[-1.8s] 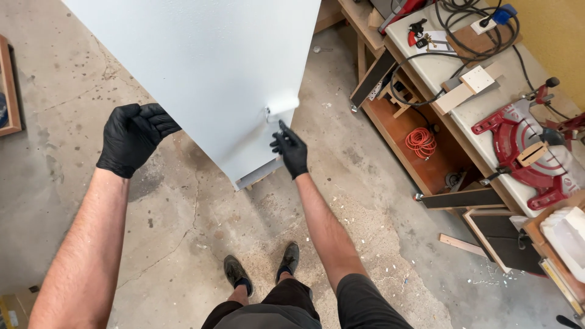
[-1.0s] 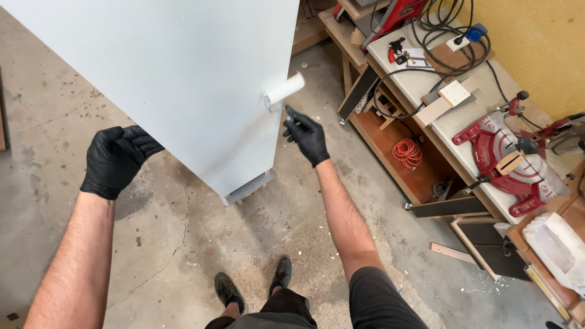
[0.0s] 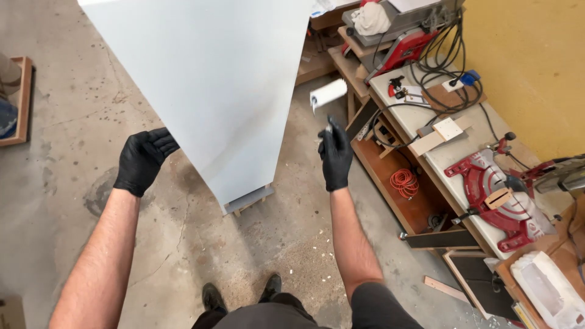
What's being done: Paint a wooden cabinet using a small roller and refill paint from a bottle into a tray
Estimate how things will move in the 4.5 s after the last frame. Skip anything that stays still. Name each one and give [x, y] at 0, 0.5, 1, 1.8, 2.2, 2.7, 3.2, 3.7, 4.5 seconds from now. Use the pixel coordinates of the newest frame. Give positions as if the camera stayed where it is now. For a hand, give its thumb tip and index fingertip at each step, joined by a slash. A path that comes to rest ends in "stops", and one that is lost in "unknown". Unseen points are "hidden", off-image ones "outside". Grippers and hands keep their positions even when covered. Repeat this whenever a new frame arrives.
small white paint roller: [328, 95] [266, 200] [175, 217] [93, 48] outside outside outside outside outside
left hand: [147, 132]/[170, 125] [119, 179]/[139, 169] [105, 222]/[111, 223] [39, 76]/[53, 77] [102, 5]/[107, 11] outside outside outside outside
right hand: [330, 131]/[331, 117] [269, 225]/[266, 217] [183, 245]/[177, 239] [94, 66]/[96, 64] [162, 4]/[170, 5] outside outside outside outside

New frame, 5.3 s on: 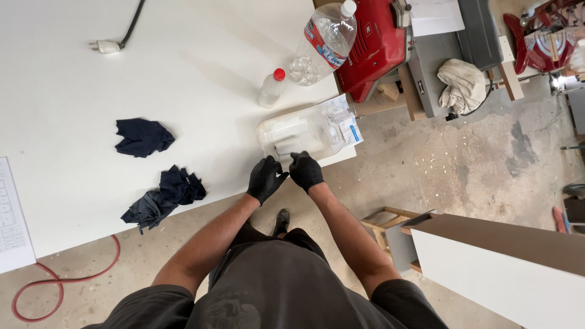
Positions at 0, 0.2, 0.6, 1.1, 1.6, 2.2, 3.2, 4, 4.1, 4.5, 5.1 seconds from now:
small white paint roller: [287, 147] [286, 138] [285, 143] [291, 148] [409, 249] outside outside outside outside outside outside
left hand: [286, 174]/[279, 173] [286, 173]/[279, 173] [285, 173]/[279, 172] [287, 174]/[279, 170] [339, 269]/[331, 263] outside outside [571, 298]/[564, 293] [579, 297]/[572, 293] [570, 295]/[562, 289] [547, 291]/[539, 283]
right hand: [295, 161]/[291, 154] [295, 153]/[291, 146] [292, 159]/[289, 151] [302, 160]/[299, 153] [409, 284]/[405, 269] outside outside outside outside outside outside

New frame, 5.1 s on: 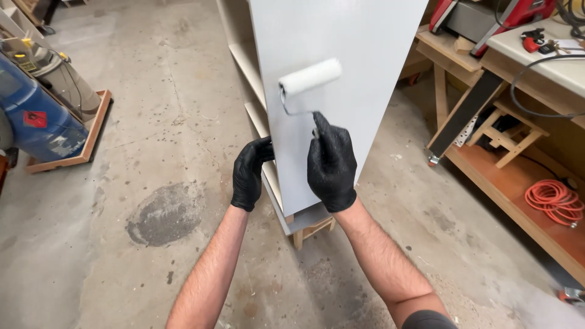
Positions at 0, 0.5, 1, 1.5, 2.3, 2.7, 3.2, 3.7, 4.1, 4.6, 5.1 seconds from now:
small white paint roller: [309, 80] [292, 101] [285, 137] [293, 187] [313, 164] [338, 41] [342, 124] [350, 145] [397, 53] [365, 151] [399, 59]
left hand: [250, 145]/[269, 136] [249, 153]/[269, 142] [238, 145]/[265, 136] [238, 144]/[267, 136] [240, 147]/[265, 137] [241, 148]/[265, 137] [244, 151]/[265, 139] [246, 150]/[267, 140] [243, 152]/[265, 139] [248, 154]/[267, 141] [251, 159]/[268, 151]
right hand: [315, 134]/[315, 116] [298, 146]/[297, 130] [292, 174]/[289, 160] [290, 214]/[291, 202] [311, 190]/[313, 179] [344, 84]/[344, 65] [335, 159]/[340, 144] [347, 173]/[350, 160] [384, 100]/[390, 81] [359, 173]/[361, 165] [398, 99]/[402, 80]

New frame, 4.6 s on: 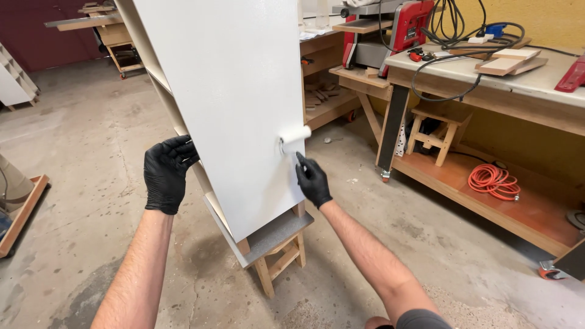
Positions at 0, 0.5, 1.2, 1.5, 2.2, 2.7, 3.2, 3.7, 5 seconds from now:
small white paint roller: [295, 137] [290, 30] [296, 120] [291, 186] [279, 207] [264, 186] [245, 147] [232, 172] [245, 233]
left hand: [164, 145]/[188, 135] [166, 145]/[186, 137] [167, 144]/[189, 135] [168, 141]/[189, 134] [171, 140]/[188, 133] [173, 141]/[191, 133] [168, 142]/[190, 136] [167, 143]/[190, 137] [160, 144]/[175, 143]
right hand: [296, 161]/[296, 152] [302, 68]/[300, 50] [304, 154]/[301, 140] [294, 207]/[293, 193] [283, 228]/[281, 216] [268, 216]/[267, 202] [256, 186]/[253, 169] [248, 207]/[242, 191] [271, 235]/[263, 233]

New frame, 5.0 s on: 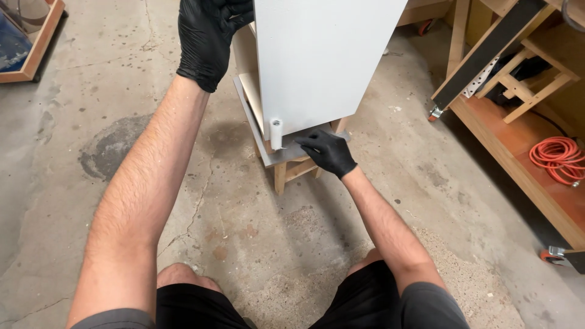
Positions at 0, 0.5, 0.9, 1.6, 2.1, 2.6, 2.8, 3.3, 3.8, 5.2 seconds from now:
small white paint roller: [276, 134] [268, 136] [349, 111] [348, 119] [348, 108] [346, 110] [359, 75] [352, 99] [317, 99] [282, 129]
right hand: [303, 145]/[296, 141] [299, 137]/[290, 138] [366, 123]/[363, 116] [354, 142]/[354, 134] [348, 128]/[348, 121] [345, 132]/[347, 124] [356, 106]/[359, 96] [370, 118]/[368, 110] [343, 108]/[335, 104] [310, 136]/[302, 134]

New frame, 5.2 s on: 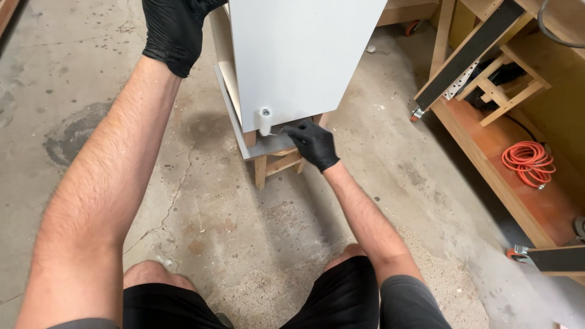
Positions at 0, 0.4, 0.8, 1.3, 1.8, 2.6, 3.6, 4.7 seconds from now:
small white paint roller: [265, 122] [279, 131] [260, 122] outside hidden hidden outside [275, 130]
right hand: [293, 131]/[285, 128] [295, 155]/[292, 145] [262, 153]/[263, 141] [262, 50]/[263, 26] unknown

